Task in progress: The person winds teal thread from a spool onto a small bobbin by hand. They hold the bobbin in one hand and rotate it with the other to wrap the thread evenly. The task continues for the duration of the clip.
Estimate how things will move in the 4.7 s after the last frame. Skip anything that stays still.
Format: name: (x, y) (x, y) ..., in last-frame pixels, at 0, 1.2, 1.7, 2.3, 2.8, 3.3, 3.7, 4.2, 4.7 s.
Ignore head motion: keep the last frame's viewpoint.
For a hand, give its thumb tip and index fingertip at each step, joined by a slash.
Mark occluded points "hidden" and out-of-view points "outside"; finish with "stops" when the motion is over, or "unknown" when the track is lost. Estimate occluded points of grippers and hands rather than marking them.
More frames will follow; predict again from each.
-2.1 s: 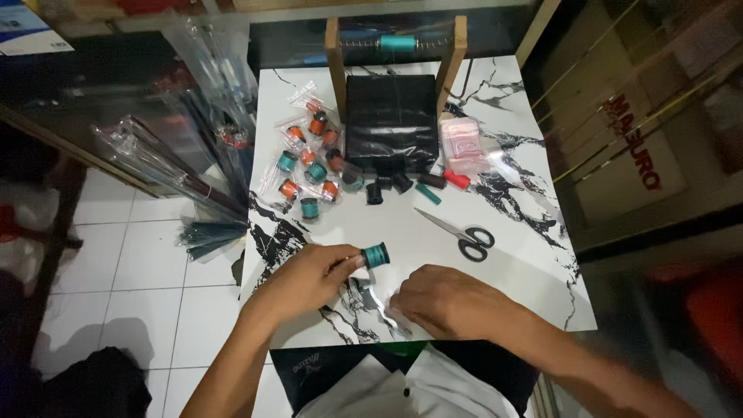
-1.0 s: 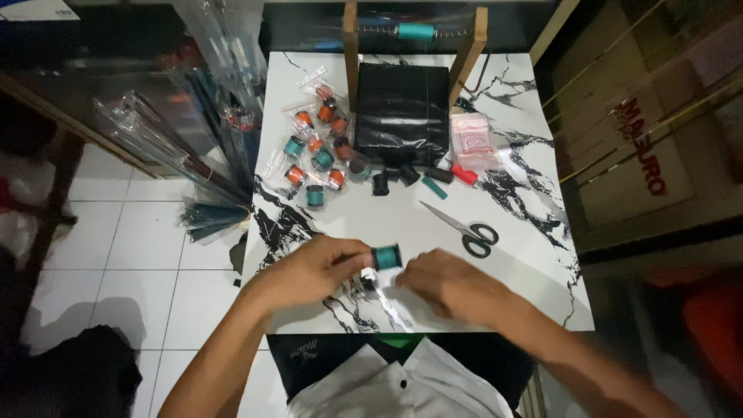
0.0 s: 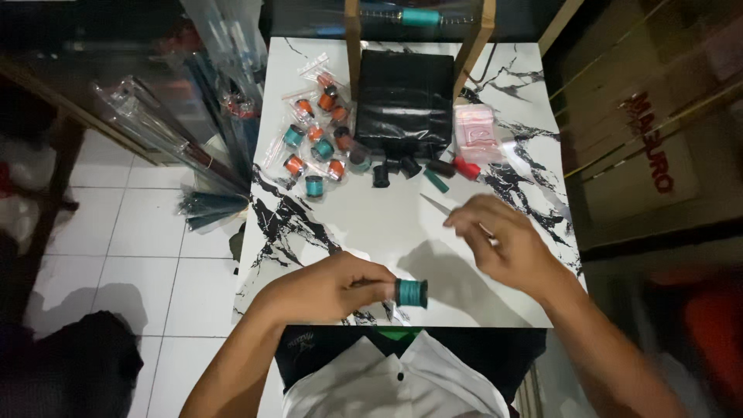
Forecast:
black bobbin with teal thread: (411, 293) (407, 306) (399, 270) (400, 280) (395, 283) (394, 271) (387, 238) (393, 247) (402, 268)
left hand: (386, 289)/(398, 303) (384, 298)/(398, 309) (376, 270)/(390, 279) (378, 278)/(392, 282) (372, 278)/(384, 284) (371, 268)/(386, 268) (367, 246)/(379, 245) (374, 256)/(387, 254) (379, 274)/(394, 274)
right hand: (459, 227)/(445, 226) (420, 229)/(407, 227) (393, 284)/(392, 279) (411, 242)/(399, 244) (415, 256)/(398, 254) (412, 269)/(400, 266) (396, 277)/(385, 278) (404, 275)/(395, 272) (417, 269)/(408, 265)

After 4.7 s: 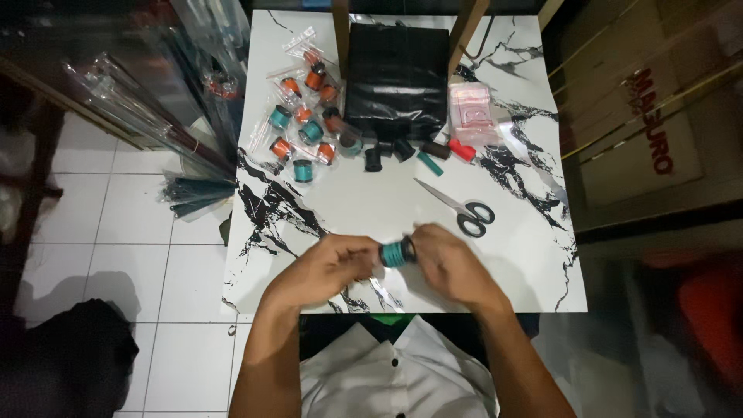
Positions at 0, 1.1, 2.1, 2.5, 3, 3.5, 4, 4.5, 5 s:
black bobbin with teal thread: (396, 253) (418, 272) (389, 248) (409, 296) (403, 270) (378, 219) (373, 198) (417, 250) (418, 257)
left hand: (372, 260)/(388, 259) (390, 267)/(403, 273) (367, 253)/(378, 257) (385, 295)/(395, 307) (381, 273)/(396, 277) (358, 227)/(372, 229) (357, 205)/(369, 207) (391, 253)/(406, 254) (392, 256)/(404, 256)
right hand: (411, 254)/(402, 250) (427, 227)/(418, 228) (418, 270)/(407, 269) (428, 237)/(415, 239) (448, 250)/(437, 250) (424, 264)/(411, 268) (446, 264)/(428, 265) (423, 181)/(414, 183) (424, 228)/(411, 229)

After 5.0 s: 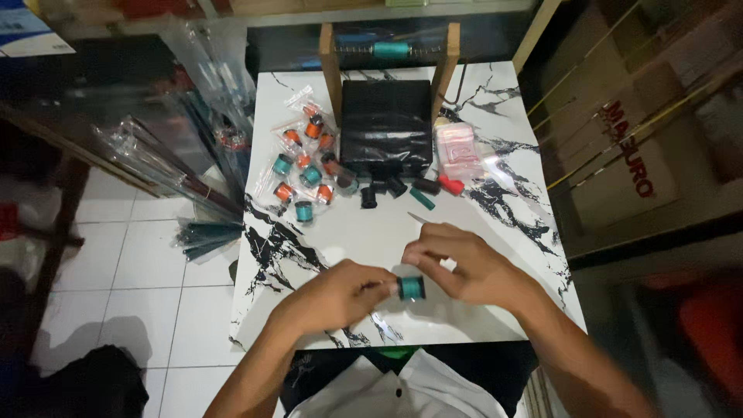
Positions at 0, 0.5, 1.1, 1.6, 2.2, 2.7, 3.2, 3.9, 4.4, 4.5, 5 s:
black bobbin with teal thread: (411, 288) (386, 254) (376, 252) (381, 251) (384, 250) (400, 297) (407, 308) (412, 308) (396, 276) (409, 295) (386, 255)
left hand: (386, 288)/(398, 288) (369, 261)/(370, 278) (361, 255)/(356, 273) (367, 259)/(374, 269) (367, 262)/(370, 280) (385, 308)/(385, 318) (391, 309)/(388, 324) (392, 308)/(402, 313) (382, 280)/(392, 293) (388, 300)/(400, 299) (371, 269)/(383, 267)
right hand: (413, 260)/(401, 262) (404, 296)/(404, 300) (391, 296)/(386, 299) (392, 290)/(383, 287) (407, 289)/(393, 296) (405, 265)/(401, 262) (414, 262)/(404, 261) (418, 250)/(411, 254) (411, 285)/(398, 282) (422, 261)/(409, 264) (407, 276)/(398, 276)

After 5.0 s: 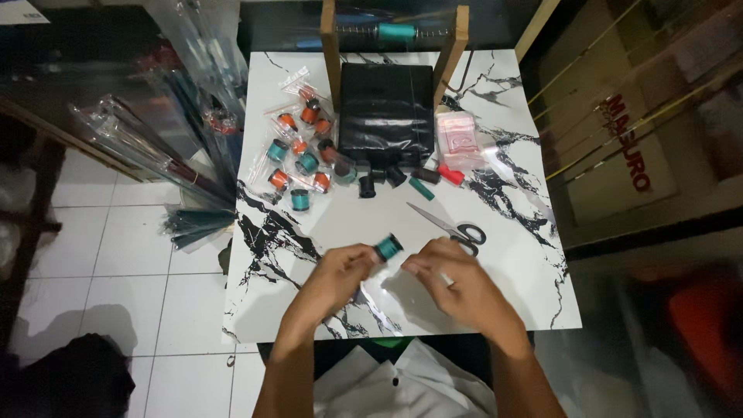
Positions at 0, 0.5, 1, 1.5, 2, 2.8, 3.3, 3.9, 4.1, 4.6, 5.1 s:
black bobbin with teal thread: (388, 247) (389, 240) (401, 257) (416, 288) (384, 239) (398, 283) (374, 265) (374, 257) (399, 282) (383, 246) (371, 236)
left hand: (373, 261)/(384, 259) (375, 256)/(385, 251) (383, 269)/(394, 269) (397, 291)/(408, 294) (371, 253)/(381, 254) (378, 294)/(391, 295) (362, 278)/(372, 276) (363, 269)/(375, 268) (377, 289)/(389, 290) (367, 263)/(380, 264) (359, 249)/(373, 249)
right hand: (412, 269)/(402, 269) (408, 275)/(397, 271) (416, 246)/(407, 250) (422, 255)/(415, 258) (406, 277)/(404, 273) (409, 298)/(403, 295) (403, 305)/(395, 306) (393, 299)/(384, 296) (410, 278)/(401, 278) (396, 279)/(393, 281) (412, 266)/(435, 288)

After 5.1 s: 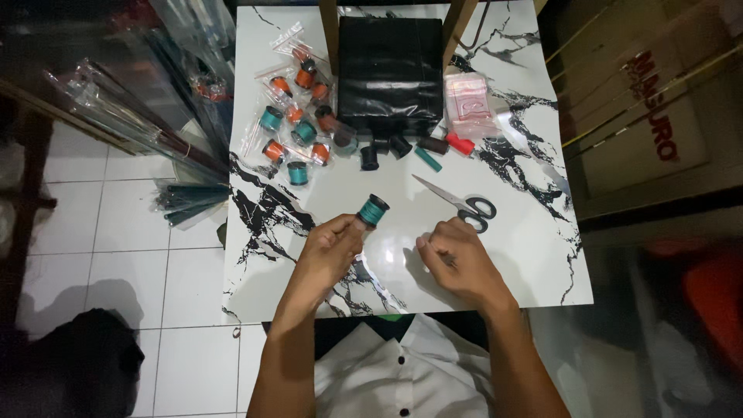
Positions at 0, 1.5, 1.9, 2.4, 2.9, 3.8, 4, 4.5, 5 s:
black bobbin with teal thread: (373, 211) (411, 257) (401, 284) (393, 276) (386, 258) (411, 282) (389, 249) (398, 250) (404, 237)
left hand: (360, 226)/(375, 225) (384, 262)/(399, 262) (376, 281)/(391, 281) (369, 275)/(383, 275) (361, 263)/(376, 262) (384, 286)/(399, 296) (365, 256)/(379, 256) (381, 253)/(369, 273) (384, 246)/(388, 261)
right hand: (417, 243)/(441, 265) (419, 237)/(422, 240) (419, 251)/(421, 254) (418, 270)/(417, 271) (415, 282)/(419, 286) (420, 277)/(421, 283) (412, 303)/(406, 301) (422, 298)/(408, 297) (423, 272)/(407, 275)

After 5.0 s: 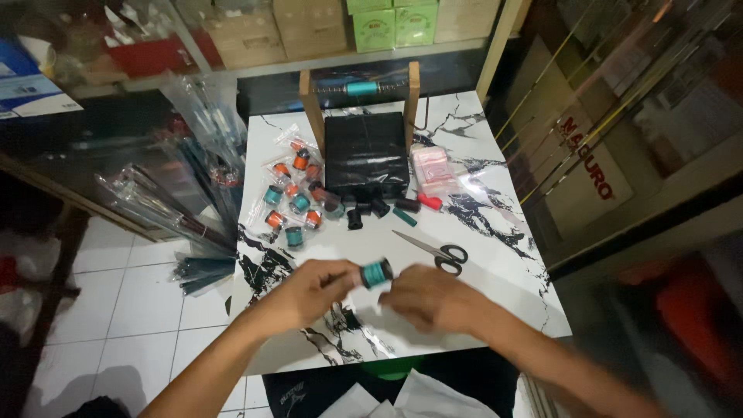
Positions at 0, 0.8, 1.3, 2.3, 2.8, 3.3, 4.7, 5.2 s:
black bobbin with teal thread: (375, 274) (379, 281) (364, 266) (368, 299) (349, 275) (381, 298) (360, 289) (346, 274)
left hand: (358, 282)/(363, 297) (358, 277)/(369, 286) (344, 267)/(357, 277) (347, 301)/(362, 308) (333, 283)/(349, 282) (358, 302)/(370, 303) (345, 300)/(353, 294) (334, 292)/(343, 279)
right hand: (396, 305)/(382, 309) (402, 282)/(394, 288) (381, 286)/(374, 291) (380, 277)/(383, 259) (362, 312)/(356, 297) (382, 268)/(376, 270) (422, 280)/(435, 303) (404, 310)/(395, 265)

